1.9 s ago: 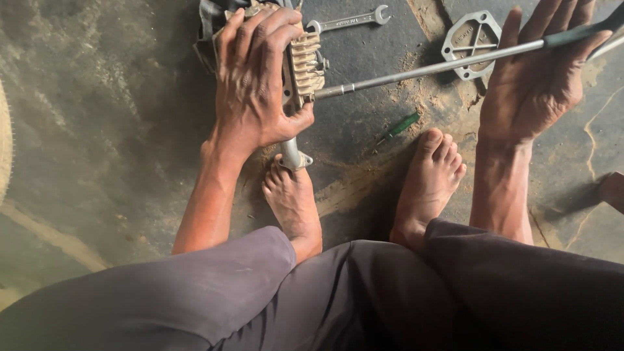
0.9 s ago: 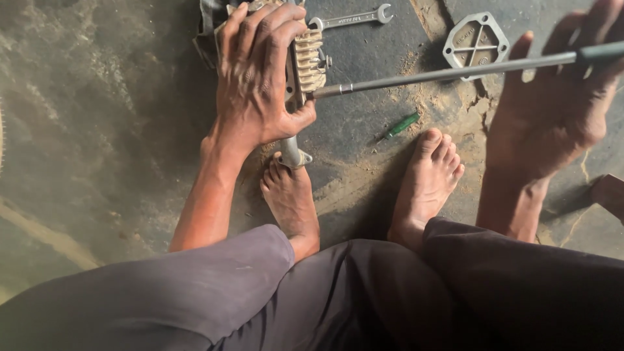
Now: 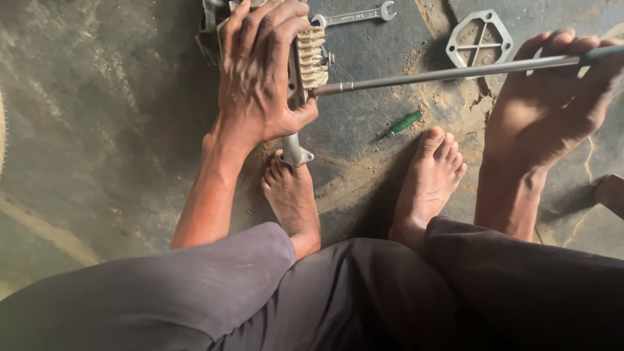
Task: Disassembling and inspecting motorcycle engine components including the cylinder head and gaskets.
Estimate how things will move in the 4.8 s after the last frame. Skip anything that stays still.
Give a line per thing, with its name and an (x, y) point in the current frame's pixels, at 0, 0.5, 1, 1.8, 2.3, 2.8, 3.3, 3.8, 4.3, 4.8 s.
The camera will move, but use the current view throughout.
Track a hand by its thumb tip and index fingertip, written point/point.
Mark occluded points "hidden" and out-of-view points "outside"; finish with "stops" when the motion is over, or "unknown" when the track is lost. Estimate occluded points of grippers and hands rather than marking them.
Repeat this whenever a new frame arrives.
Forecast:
long T-handle socket wrench with green grip: (478, 71) (478, 72) (476, 68) (472, 72) (472, 85) (471, 93) (469, 83) (490, 44) (474, 14) (473, 1)
left hand: (308, 92)/(299, 29) (309, 93)/(302, 28) (308, 97)/(299, 29) (309, 100)/(298, 33) (307, 100)/(301, 28) (307, 99)/(301, 28) (310, 96)/(299, 29) (324, 110)/(299, 24) (321, 100)/(300, 21) (318, 99)/(299, 24)
right hand: (620, 74)/(620, 33) (610, 81)/(616, 53) (615, 89)/(596, 63) (603, 91)/(581, 57) (598, 88)/(572, 73) (621, 82)/(593, 45) (607, 76)/(551, 78) outside/(615, 12) (618, 11)/outside outside

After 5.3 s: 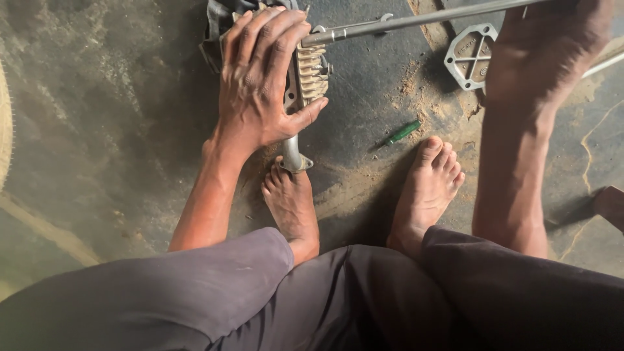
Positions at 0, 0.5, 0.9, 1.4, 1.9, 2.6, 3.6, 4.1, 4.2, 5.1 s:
long T-handle socket wrench with green grip: (473, 10) (469, 14) (469, 15) (465, 12) (466, 12) (470, 29) (469, 34) (471, 36) (485, 37) (476, 89)
left hand: (320, 101)/(304, 30) (318, 101)/(296, 28) (316, 99)/(293, 23) (316, 100)/(297, 24) (317, 99)/(295, 28) (313, 102)/(294, 29) (316, 96)/(293, 21) (312, 93)/(285, 19) stops
right hand: outside (617, 26)/outside (612, 15)/outside (583, 23)/outside (592, 11)/outside (583, 59)/(563, 51) (554, 61)/(575, 61) (613, 27)/(608, 15) outside/(617, 17) outside/(609, 77)

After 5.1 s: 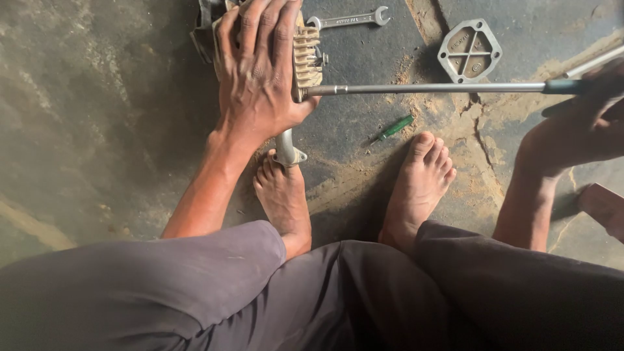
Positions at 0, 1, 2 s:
long T-handle socket wrench with green grip: (468, 88) (468, 71) (466, 84)
left hand: (309, 83)/(287, 3) (321, 96)/(290, 5) (319, 98)/(281, 11)
right hand: (616, 82)/(592, 76) (616, 48)/(598, 29) (511, 103)/(568, 70)

